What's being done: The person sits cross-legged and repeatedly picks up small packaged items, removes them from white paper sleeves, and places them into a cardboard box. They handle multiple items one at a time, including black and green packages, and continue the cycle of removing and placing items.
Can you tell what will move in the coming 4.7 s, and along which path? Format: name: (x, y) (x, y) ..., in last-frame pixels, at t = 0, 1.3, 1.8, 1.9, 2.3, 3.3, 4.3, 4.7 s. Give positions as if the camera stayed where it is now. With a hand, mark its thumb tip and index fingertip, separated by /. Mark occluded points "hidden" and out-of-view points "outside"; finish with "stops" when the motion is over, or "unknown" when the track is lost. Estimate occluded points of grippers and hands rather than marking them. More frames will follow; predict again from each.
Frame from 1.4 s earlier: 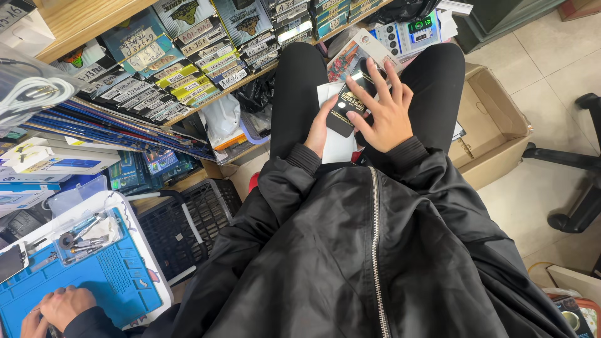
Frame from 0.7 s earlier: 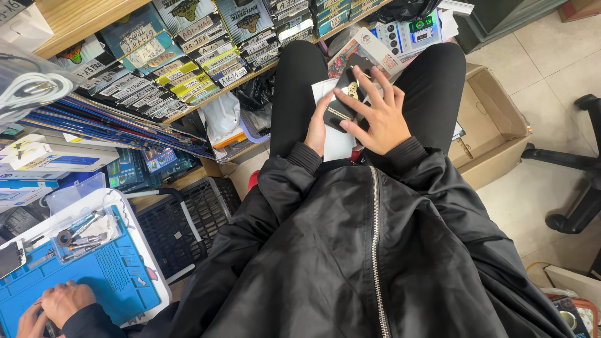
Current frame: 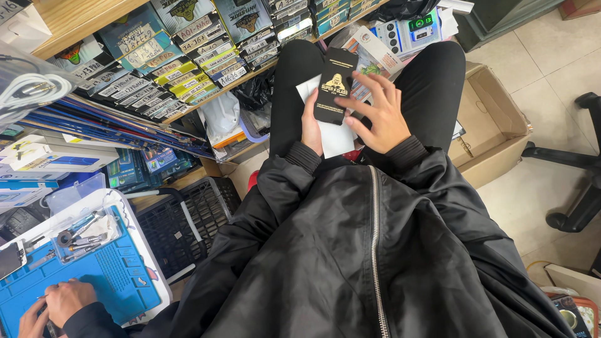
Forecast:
black screen protector with gold logo: (335, 86) (348, 92) (352, 97) (351, 96) (343, 88) (419, 61) (398, 61) (394, 66)
white paper sleeve: (336, 137) (338, 142) (340, 145) (339, 145) (335, 142) (351, 132) (349, 125) (350, 126)
white paper sleeve: (308, 89) (320, 90) (326, 92) (326, 92) (314, 89) (327, 98) stops
left hand: (320, 85)/(345, 86) (330, 91)/(355, 92) (337, 94)/(354, 94) (332, 96)/(339, 89) (317, 90)/(335, 88) (358, 106)/(347, 93) (353, 104)/(346, 91) (350, 101)/(346, 89)
right hand: (345, 121)/(336, 102) (370, 90)/(372, 68) (347, 111)/(349, 77) (344, 116)/(342, 83) (331, 137)/(323, 121) (443, 71)/(437, 69) (423, 68)/(420, 77) (418, 69)/(418, 74)

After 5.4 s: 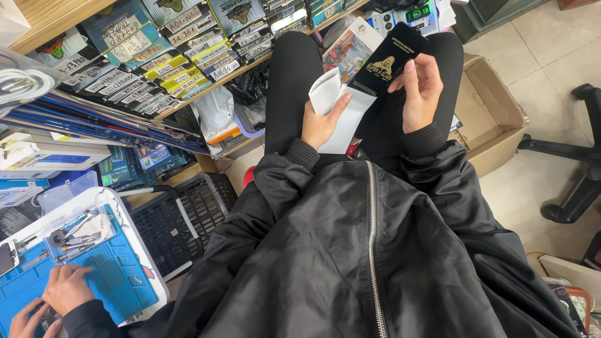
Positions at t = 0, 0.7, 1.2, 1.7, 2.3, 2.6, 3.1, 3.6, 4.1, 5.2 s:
black screen protector with gold logo: (385, 65) (380, 75) (368, 80) hidden hidden hidden hidden hidden hidden hidden
white paper sleeve: (347, 122) (350, 124) (349, 124) (346, 122) (345, 123) (344, 113) (467, 39) (469, 123) (431, 141) (450, 114)
white paper sleeve: (325, 93) (330, 95) (328, 94) (322, 92) (319, 91) (311, 89) (323, 107) (334, 110) (340, 104) (354, 111)
left hand: (348, 96)/(344, 86) (352, 100)/(350, 93) (352, 99)/(349, 92) (350, 94)/(344, 96) (348, 91)/(339, 92) (338, 89)/(327, 78) (330, 94)/(326, 86) (343, 101)/(347, 100) (347, 96)/(349, 98) (365, 95)/(371, 103)
right hand: (409, 63)/(408, 65) (398, 67)/(403, 46) (376, 81)/(380, 55) (364, 88)/(360, 77) (356, 98)/(353, 89) (348, 114)/(351, 104) (471, 51)/(472, 50) (466, 130)/(474, 129) (432, 147)/(440, 148) (494, 83)/(498, 80)

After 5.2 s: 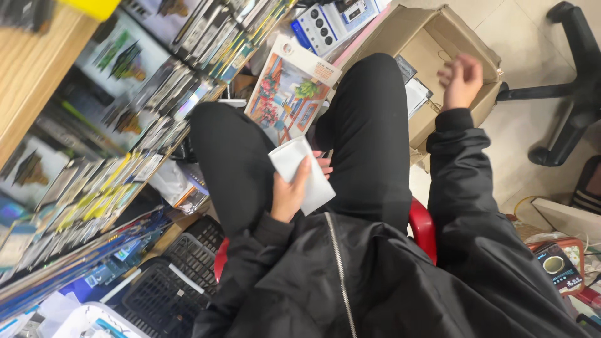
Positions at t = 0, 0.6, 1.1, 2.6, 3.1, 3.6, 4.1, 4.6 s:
white paper sleeve: (302, 175) (300, 192) (301, 208) (292, 216) (289, 222) (280, 229) (272, 223) (288, 214)
black screen protector with gold logo: hidden hidden hidden (302, 171) (298, 185) (274, 182) (252, 179) (289, 177)
left hand: (308, 158)/(319, 154) (316, 182)/(324, 195) (319, 196)/(319, 202) (282, 177)/(313, 184) (278, 188)/(311, 201) (252, 193)/(292, 188) (252, 185)/(293, 183) (263, 174)/(302, 171)
right hand: (455, 62)/(458, 57) (302, 169)/(302, 173) (304, 202)/(301, 198) (315, 146)/(313, 144) (302, 177)/(303, 135) (276, 215)/(259, 182) (272, 235)/(257, 207) (300, 193)/(289, 154)

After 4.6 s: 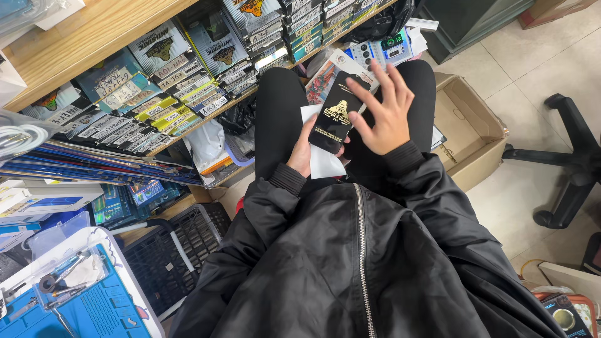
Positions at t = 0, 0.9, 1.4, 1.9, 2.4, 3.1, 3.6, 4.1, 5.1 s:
black screen protector with gold logo: (338, 113) (315, 101) (331, 110) (321, 105) (314, 102) (335, 113) (334, 112) (339, 120) (317, 103)
left hand: (315, 113)/(344, 122) (308, 111)/(334, 116) (308, 111)/(336, 115) (302, 108)/(334, 113) (296, 107)/(326, 109) (312, 114)/(343, 122) (317, 113)/(341, 122) (325, 119)/(346, 132) (306, 106)/(336, 115)
right hand: (350, 112)/(348, 82) (318, 155)/(316, 140) (351, 108)/(352, 82) (327, 141)/(321, 121) (325, 149)/(323, 136) (349, 111)/(351, 79) (328, 140)/(322, 105) (341, 115)/(345, 83) (316, 153)/(309, 134)

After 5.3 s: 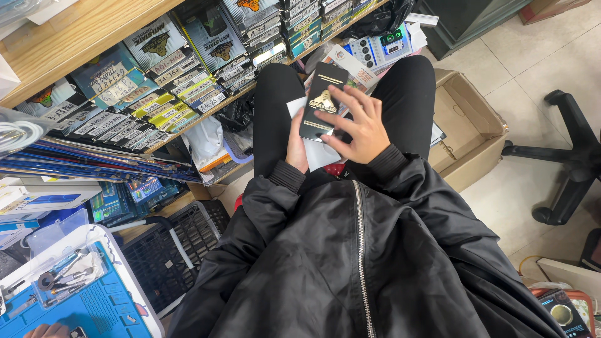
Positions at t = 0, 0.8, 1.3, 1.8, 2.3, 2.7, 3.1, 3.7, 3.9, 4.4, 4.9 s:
black screen protector with gold logo: (323, 101) (323, 102) (331, 107) (320, 102) (324, 105) (332, 110) (338, 114) (330, 106) (323, 103) (317, 102) (323, 104)
left hand: (309, 107)/(335, 116) (305, 103)/(329, 109) (307, 109)/(338, 115) (298, 107)/(327, 111) (300, 107)/(331, 112) (309, 110)/(339, 119) (315, 113)/(344, 126) (310, 104)/(336, 111) (306, 108)/(332, 113) (295, 107)/(324, 109) (302, 108)/(329, 110)
right hand: (321, 137)/(316, 115) (325, 136)/(322, 118) (354, 107)/(352, 80) (341, 133)/(325, 116) (356, 125)/(337, 104) (365, 103)/(356, 78) (350, 111)/(346, 79) (320, 149)/(310, 118) (321, 151)/(306, 131) (330, 139)/(322, 113) (345, 114)/(340, 84)

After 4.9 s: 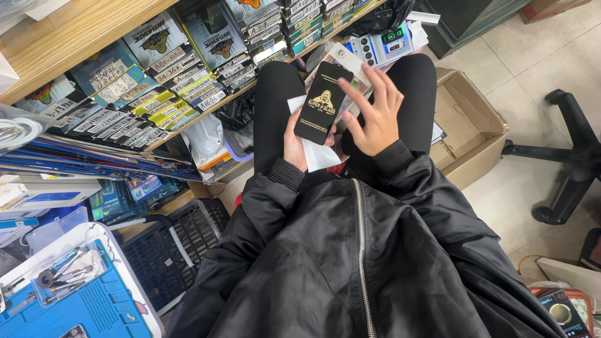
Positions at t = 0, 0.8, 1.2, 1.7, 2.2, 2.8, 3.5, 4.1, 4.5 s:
white paper sleeve: (317, 152) (319, 153) (320, 133) (329, 138) (330, 139) (332, 142) (335, 144) (331, 141) (330, 140)
black screen protector with gold logo: (323, 102) (332, 105) (363, 80) (375, 69) (367, 74) (354, 87) (355, 99) (341, 102) hidden
left hand: (302, 106)/(330, 109) (309, 106)/(337, 115) (325, 110)/(333, 116) (350, 126)/(343, 133) (343, 124)/(335, 133) (344, 123)/(335, 137) (344, 131)/(344, 130) (344, 121)/(334, 138) (340, 122)/(330, 139)
right hand: (345, 112)/(341, 82) (354, 97)/(348, 103) (389, 79)/(383, 81) (401, 75)/(395, 77) (393, 77)/(388, 80) (377, 83)/(371, 85) (372, 84)/(368, 72) (351, 97)/(346, 89) (344, 106)/(338, 101)

